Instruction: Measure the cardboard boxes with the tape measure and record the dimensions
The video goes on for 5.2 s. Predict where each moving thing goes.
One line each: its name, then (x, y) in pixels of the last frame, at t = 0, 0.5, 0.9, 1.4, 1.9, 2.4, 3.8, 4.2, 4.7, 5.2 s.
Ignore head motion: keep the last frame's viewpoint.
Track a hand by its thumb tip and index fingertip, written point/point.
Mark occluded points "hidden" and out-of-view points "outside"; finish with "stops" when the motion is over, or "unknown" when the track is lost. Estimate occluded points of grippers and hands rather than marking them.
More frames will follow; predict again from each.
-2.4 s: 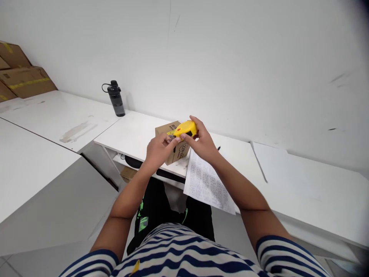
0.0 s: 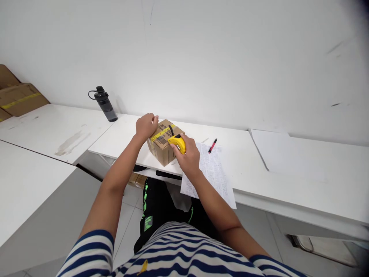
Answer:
small cardboard box with yellow tape: (164, 143) (154, 151) (155, 145) stops
yellow tape measure: (178, 143) (174, 164) (159, 171) (170, 132) (173, 129) (175, 120) (201, 140) stops
red and black pen: (212, 145) (212, 145) (212, 145) (212, 145) (212, 145) hidden hidden (234, 144) stops
left hand: (157, 118)/(155, 124) (135, 148)/(131, 143) (133, 157)/(139, 161) (127, 151)/(124, 161) (142, 144)/(137, 150) (134, 132)/(130, 142) (205, 137)/(201, 137) stops
right hand: (173, 145)/(177, 134) (180, 157)/(174, 162) (155, 179)/(163, 160) (172, 137)/(167, 127) (176, 132)/(170, 124) (177, 126)/(173, 114) unknown

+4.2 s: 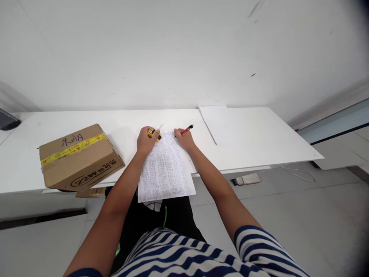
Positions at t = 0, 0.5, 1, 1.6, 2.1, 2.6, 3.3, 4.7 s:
yellow tape measure: (153, 134) (153, 133) (154, 133) (155, 133) (155, 132) (153, 133) (145, 153) (214, 89)
red and black pen: (186, 131) (186, 130) (186, 129) (188, 130) (188, 128) hidden hidden (156, 153)
left hand: (157, 130)/(153, 131) (157, 131)/(153, 131) (158, 130)/(154, 131) (158, 130)/(154, 131) (156, 129)/(153, 129) (155, 130)/(152, 127) (138, 174)/(124, 152) outside

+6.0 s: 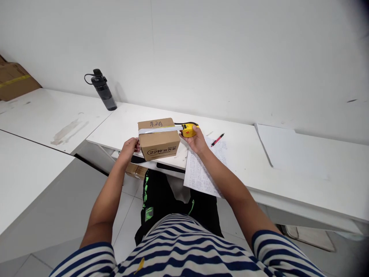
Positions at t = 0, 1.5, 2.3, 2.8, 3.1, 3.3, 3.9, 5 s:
small cardboard box with yellow tape: (159, 139) (159, 139) (159, 139) (159, 139) (159, 139) (159, 139) (159, 139) (137, 149)
yellow tape measure: (188, 131) (181, 111) (177, 109) (173, 140) (170, 133) (171, 133) (175, 141) (205, 206)
left hand: (139, 139)/(139, 144) (136, 137)/(133, 138) (134, 128)/(136, 127) (148, 118)/(150, 120) (152, 120)/(151, 122) (159, 122)/(153, 122) (161, 120)/(153, 125) (138, 168)/(124, 153)
right hand: (193, 125)/(190, 125) (183, 110)/(177, 109) (184, 111)/(172, 108) (180, 147)/(162, 146) (177, 143)/(160, 134) (177, 142)/(162, 133) (177, 151)/(168, 138) (210, 201)/(200, 190)

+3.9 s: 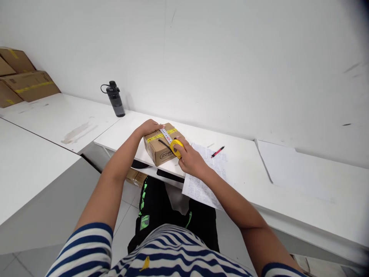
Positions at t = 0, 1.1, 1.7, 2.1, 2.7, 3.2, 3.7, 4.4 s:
small cardboard box with yellow tape: (163, 145) (140, 152) (171, 137) stops
yellow tape measure: (177, 148) (202, 213) (199, 163) (189, 167) (191, 139) (205, 155) (228, 230) (214, 140)
left hand: (165, 127)/(157, 131) (140, 170)/(128, 155) (177, 161)/(175, 170) (182, 161)/(168, 169) (164, 122)/(158, 128) (165, 124)/(161, 129) (228, 243)/(229, 222) (215, 138)/(209, 142)
right hand: (178, 157)/(171, 144) (206, 208)/(198, 197) (193, 171)/(202, 155) (187, 172)/(185, 163) (187, 141)/(186, 132) (197, 157)/(206, 144) (235, 236)/(228, 223) (251, 160)/(253, 151)

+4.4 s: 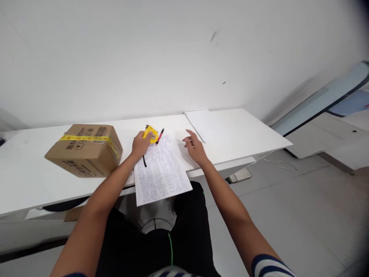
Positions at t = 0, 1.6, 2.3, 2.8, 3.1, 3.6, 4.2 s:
yellow tape measure: (150, 135) (142, 131) (143, 132) (142, 132) (142, 131) (140, 130) (145, 130)
red and black pen: (160, 136) (173, 132) (173, 134) (173, 134) (174, 133) (174, 134) (152, 148)
left hand: (150, 132)/(147, 138) (143, 129)/(139, 123) (142, 128)/(139, 124) (142, 127)/(137, 122) (140, 127)/(136, 120) (138, 127)/(135, 122) (145, 131)/(141, 122)
right hand: (186, 139)/(184, 130) (163, 132)/(167, 139) (165, 134)/(167, 139) (166, 134)/(169, 139) (167, 133)/(169, 139) (167, 133)/(170, 138) (164, 136)/(160, 131)

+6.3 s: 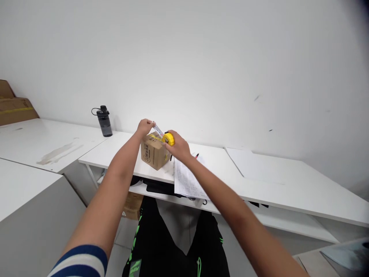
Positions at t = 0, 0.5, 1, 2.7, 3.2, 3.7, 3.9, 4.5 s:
yellow tape measure: (168, 139) (145, 154) (136, 151) (149, 150) (145, 145) (143, 144) (144, 144) (139, 145)
red and black pen: (197, 155) (197, 155) (197, 155) (197, 155) (197, 155) (197, 155) (197, 155) (216, 156)
right hand: (165, 144)/(166, 133) (139, 159)/(144, 142) (132, 155)/(140, 140) (145, 153)/(149, 139) (141, 150)/(147, 136) (169, 140)/(168, 131) (201, 153)/(196, 145) (215, 155)/(214, 153)

